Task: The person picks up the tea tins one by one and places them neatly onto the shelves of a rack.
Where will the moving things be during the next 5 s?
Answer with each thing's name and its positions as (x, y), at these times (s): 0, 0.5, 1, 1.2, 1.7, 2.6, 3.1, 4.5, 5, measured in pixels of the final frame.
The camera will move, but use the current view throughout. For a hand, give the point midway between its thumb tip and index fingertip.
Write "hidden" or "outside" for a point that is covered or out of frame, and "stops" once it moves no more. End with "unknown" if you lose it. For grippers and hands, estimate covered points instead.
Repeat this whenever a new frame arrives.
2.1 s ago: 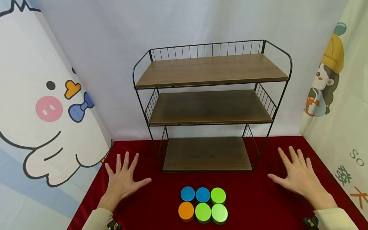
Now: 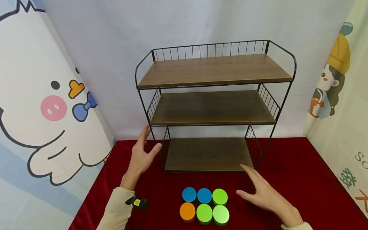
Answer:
green round tea tin: (220, 197) (220, 197) (220, 197) (220, 197) (220, 197) (220, 197) (219, 197) (224, 182) (225, 176)
right hand: (233, 173) (228, 175) (223, 179) (221, 183) (219, 189) (216, 191) (216, 191) (221, 177) (222, 172)

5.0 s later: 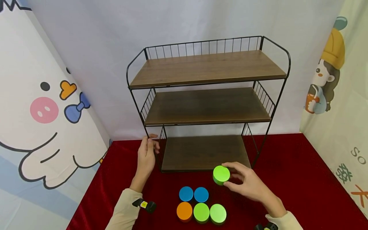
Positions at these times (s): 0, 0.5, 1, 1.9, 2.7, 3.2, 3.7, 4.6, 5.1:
green round tea tin: (221, 175) (223, 170) (222, 164) (223, 156) (228, 146) (229, 140) (232, 131) (238, 114) (241, 99)
right hand: (218, 171) (220, 166) (220, 161) (222, 154) (225, 146) (227, 141) (230, 133) (235, 115) (238, 102)

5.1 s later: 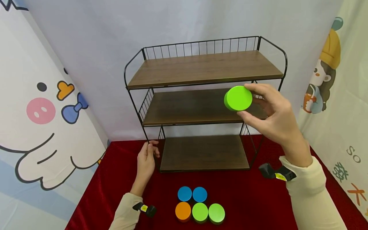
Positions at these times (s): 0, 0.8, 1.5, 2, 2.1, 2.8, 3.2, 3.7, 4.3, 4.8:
green round tea tin: (238, 99) (244, 70) (245, 63) (244, 62) (244, 62) (241, 63) stops
right hand: (236, 103) (242, 76) (242, 68) (242, 66) (242, 65) (242, 66) (243, 69) (244, 84) (236, 115) (225, 144)

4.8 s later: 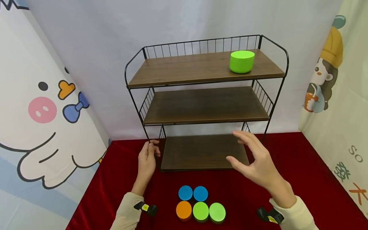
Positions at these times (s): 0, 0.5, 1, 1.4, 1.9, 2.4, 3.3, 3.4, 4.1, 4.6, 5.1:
green round tea tin: (217, 213) (217, 213) (217, 213) (217, 213) (217, 213) (217, 213) (216, 211) (216, 211) (217, 207) (217, 195) (215, 188)
right hand: (226, 144) (226, 165) (221, 181) (217, 197) (214, 205) (212, 207) (209, 205) (209, 205) (209, 201) (211, 191) (209, 185)

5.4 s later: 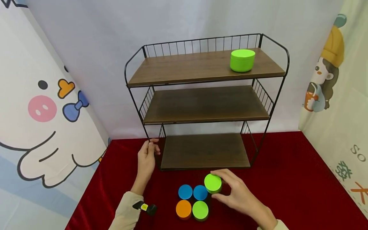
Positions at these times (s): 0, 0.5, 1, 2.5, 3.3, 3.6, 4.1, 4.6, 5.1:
green round tea tin: (213, 183) (210, 177) (208, 166) (201, 135) (191, 113) (188, 102) (185, 91) (176, 79) (171, 73)
right hand: (207, 180) (205, 174) (202, 165) (197, 137) (187, 115) (185, 105) (182, 95) (173, 84) (168, 78)

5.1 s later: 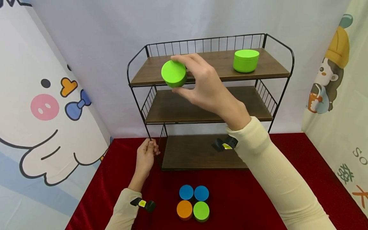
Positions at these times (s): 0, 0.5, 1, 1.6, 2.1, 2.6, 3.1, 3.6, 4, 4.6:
green round tea tin: (174, 73) (169, 68) stops
right hand: (171, 78) (166, 72) (168, 71) (169, 73) (170, 74) (176, 72) (188, 77) (203, 95) (203, 116) (202, 152)

